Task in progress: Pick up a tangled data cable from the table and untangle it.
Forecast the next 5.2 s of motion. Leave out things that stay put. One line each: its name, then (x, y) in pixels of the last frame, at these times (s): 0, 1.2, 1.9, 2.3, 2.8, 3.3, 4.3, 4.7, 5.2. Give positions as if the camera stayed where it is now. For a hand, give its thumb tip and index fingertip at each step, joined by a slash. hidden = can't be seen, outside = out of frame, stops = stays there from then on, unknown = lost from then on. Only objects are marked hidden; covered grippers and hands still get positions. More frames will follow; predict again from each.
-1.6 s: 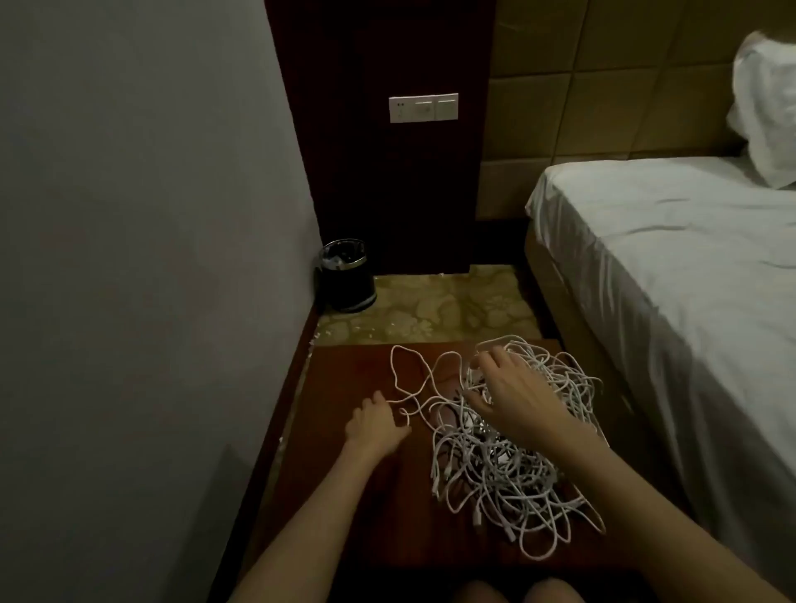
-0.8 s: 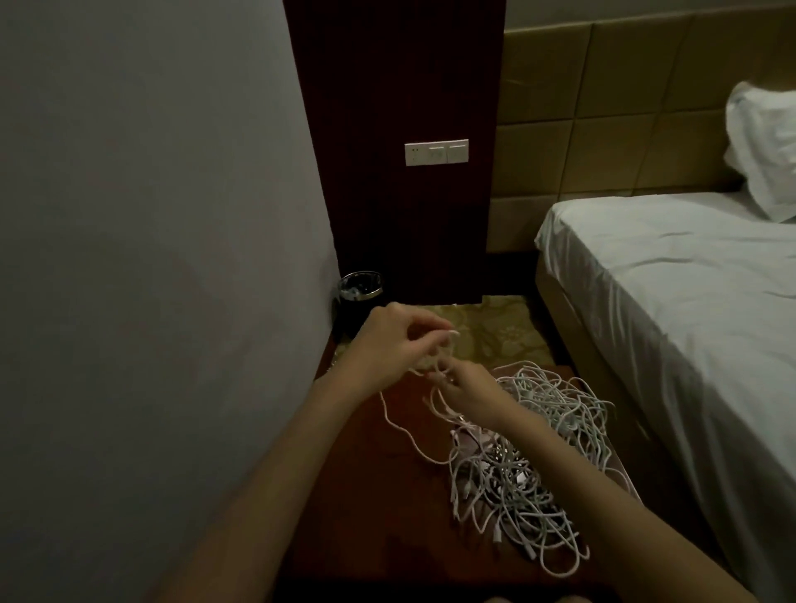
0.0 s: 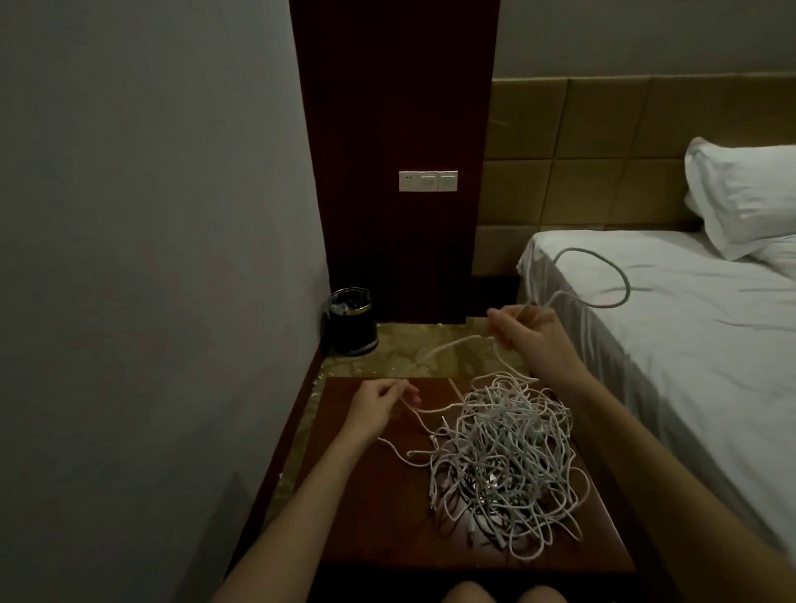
white data cable: (522, 317) (500, 332) (483, 348) (460, 322) (471, 339) (466, 388) (477, 381) (445, 384) (459, 380)
left hand: (404, 380)/(417, 394) (411, 334)/(428, 339) (402, 333)/(417, 341) (434, 366)/(459, 379) (484, 429)/(486, 428) (430, 354)/(448, 368) (454, 367)/(474, 370) (442, 344)/(468, 356) (429, 362)/(452, 362)
right hand: (489, 307)/(484, 336) (515, 325)/(503, 335) (495, 323)/(481, 319) (484, 291)/(467, 289) (492, 277)/(475, 275) (517, 344)/(506, 358) (553, 358)/(551, 359) (503, 366)/(518, 344) (450, 403)/(442, 409)

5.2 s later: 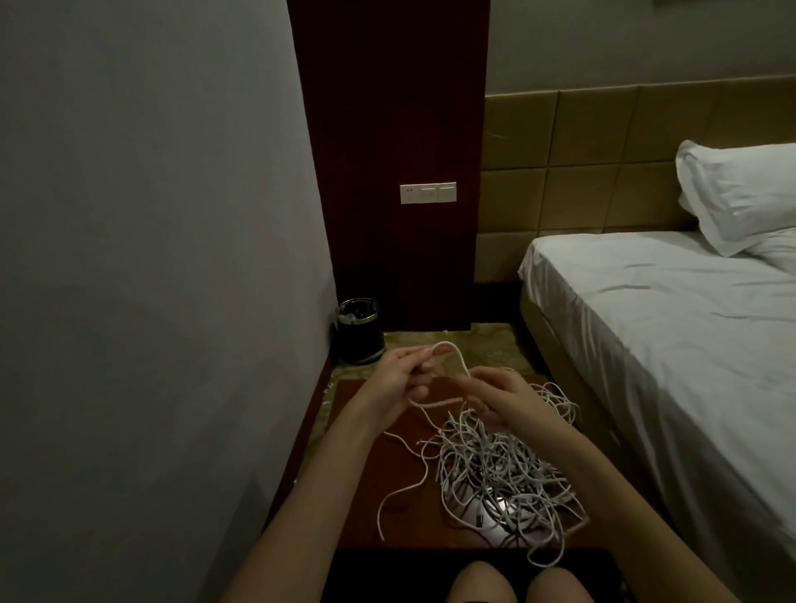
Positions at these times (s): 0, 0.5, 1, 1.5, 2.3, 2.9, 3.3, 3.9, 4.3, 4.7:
white data cable: (460, 363) (459, 376) (450, 388) (447, 384) (446, 384) (416, 405) (443, 416) (463, 406) (449, 377) (437, 396)
left hand: (433, 349)/(453, 349) (434, 365)/(447, 369) (433, 375)/(441, 379) (430, 368)/(443, 365) (456, 354)/(476, 357) (403, 337)/(417, 363) (455, 347)/(476, 391) (476, 366)/(476, 414) (454, 351)/(464, 391) (434, 354)/(461, 364)
right hand: (452, 381)/(446, 390) (446, 425)/(437, 394) (443, 443)/(435, 410) (436, 415)/(434, 402) (446, 399)/(445, 414) (453, 418)/(447, 417) (430, 410)/(445, 379) (454, 374)/(459, 375) (493, 356)/(481, 370) (456, 401)/(456, 393)

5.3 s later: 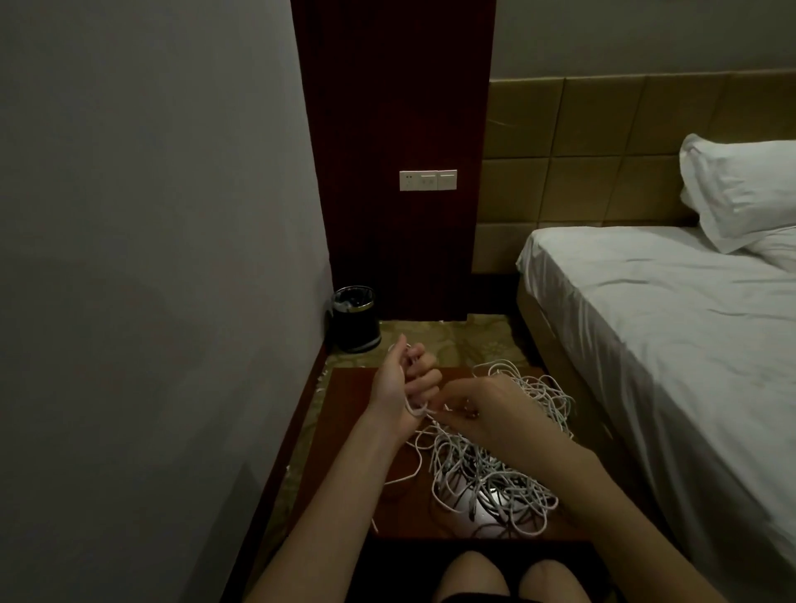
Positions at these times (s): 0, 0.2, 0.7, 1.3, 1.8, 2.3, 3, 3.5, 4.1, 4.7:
white data cable: (414, 400) (399, 393) (447, 405) (459, 390) (435, 387) (417, 397) (440, 408) (456, 417) (442, 416) (414, 512)
left hand: (406, 334)/(415, 356) (390, 327)/(399, 352) (463, 346)/(476, 400) (485, 370)/(474, 409) (420, 333)/(454, 353) (402, 327)/(421, 354) (465, 346)/(476, 395) (500, 382)/(494, 420) (442, 365)/(480, 385) (387, 429)/(406, 473)
right hand: (429, 416)/(428, 407) (457, 414)/(455, 411) (429, 412)/(448, 382) (470, 363)/(474, 375) (452, 382)/(451, 386) (421, 421)/(421, 421) (425, 416)/(450, 397) (459, 381)/(473, 377) (461, 401)/(449, 383) (441, 521)/(430, 505)

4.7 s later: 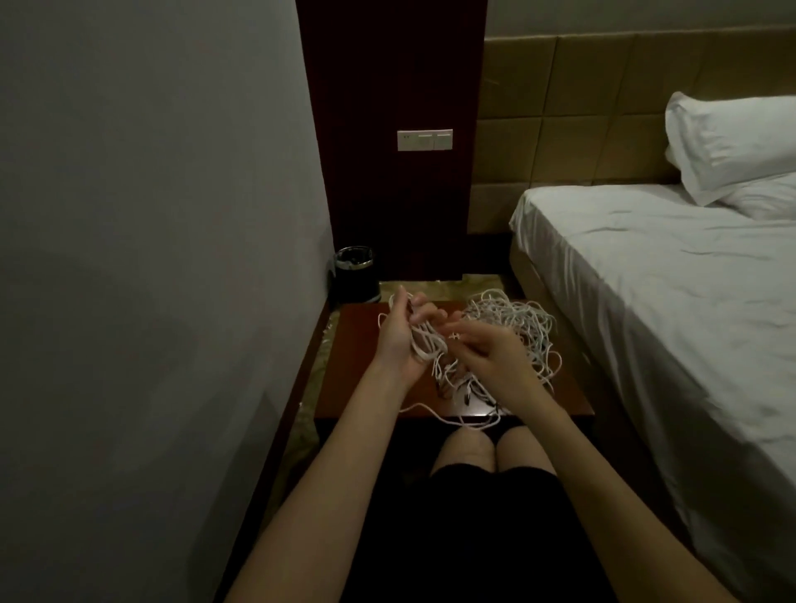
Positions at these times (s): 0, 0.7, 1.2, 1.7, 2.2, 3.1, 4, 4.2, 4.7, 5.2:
white data cable: (424, 337) (415, 398) (453, 432) (443, 454) (452, 464) (459, 435) (424, 425) (418, 415) (433, 405) (449, 403)
left hand: (402, 287)/(418, 306) (411, 318)/(421, 356) (466, 351)/(469, 394) (482, 386)/(489, 430) (508, 418)/(515, 459) (468, 383)/(516, 409) (424, 346)/(432, 386) (419, 337)/(425, 376) (434, 338)/(447, 381) (452, 358)/(467, 403)
right hand: (445, 341)/(436, 329) (432, 422)/(443, 429) (445, 452)/(440, 449) (432, 465)/(442, 467) (475, 427)/(491, 431) (474, 422)/(473, 418) (435, 471)/(431, 473) (431, 452)/(424, 456) (436, 433)/(432, 420) (433, 420)/(433, 409)

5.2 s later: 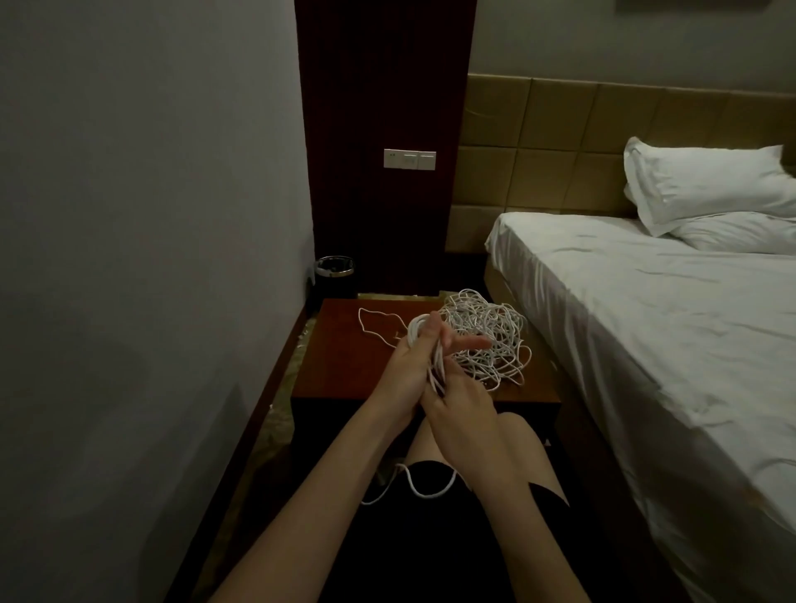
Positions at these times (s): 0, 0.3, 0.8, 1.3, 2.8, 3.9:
white data cable: (432, 354) (422, 363) (413, 369) (424, 341) (435, 328) (427, 350)
left hand: (437, 310)/(450, 347) (440, 331)/(455, 365) (427, 336)/(400, 365) (414, 287)/(406, 328) (431, 283)/(436, 282) (431, 310)/(437, 300)
right hand: (416, 372)/(415, 366) (408, 389)/(416, 381) (404, 398)/(427, 406) (395, 378)/(406, 419) (435, 337)/(429, 346) (422, 344)/(433, 381)

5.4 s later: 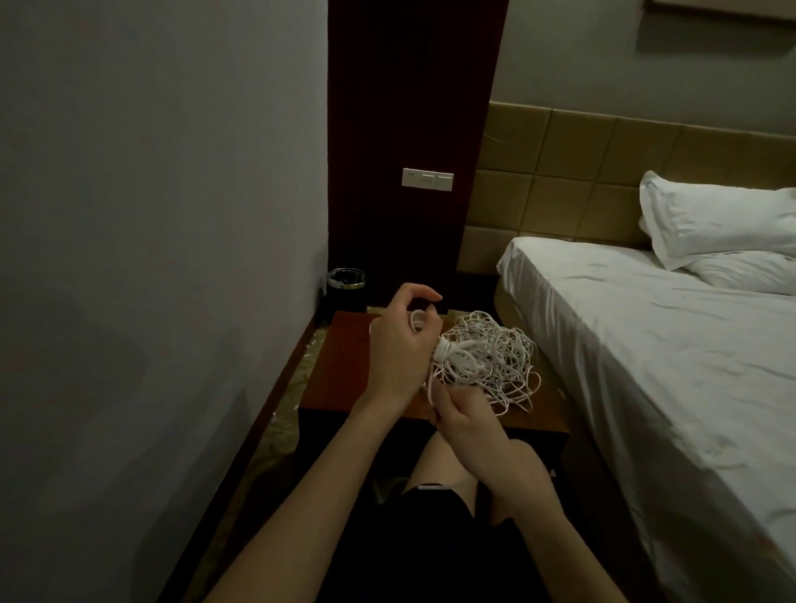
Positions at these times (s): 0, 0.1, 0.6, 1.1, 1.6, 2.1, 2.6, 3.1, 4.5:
white data cable: (444, 352) (436, 360) (450, 357) (440, 379) (448, 376) (463, 386) (458, 384) (472, 384) (497, 406)
left hand: (432, 306)/(441, 299) (426, 315)/(433, 308) (442, 308)/(451, 302) (447, 339)/(451, 331) (469, 328)/(451, 315) (469, 366)/(469, 375) (454, 376)/(458, 375) (467, 371)/(476, 365) (512, 410)/(510, 354)
right hand: (426, 377)/(438, 423) (423, 372)/(437, 415) (452, 352)/(451, 386) (440, 373)/(448, 400) (461, 357)/(441, 381) (462, 378)/(467, 403) (453, 405)/(452, 405) (481, 389)/(478, 387) (515, 387)/(510, 381)

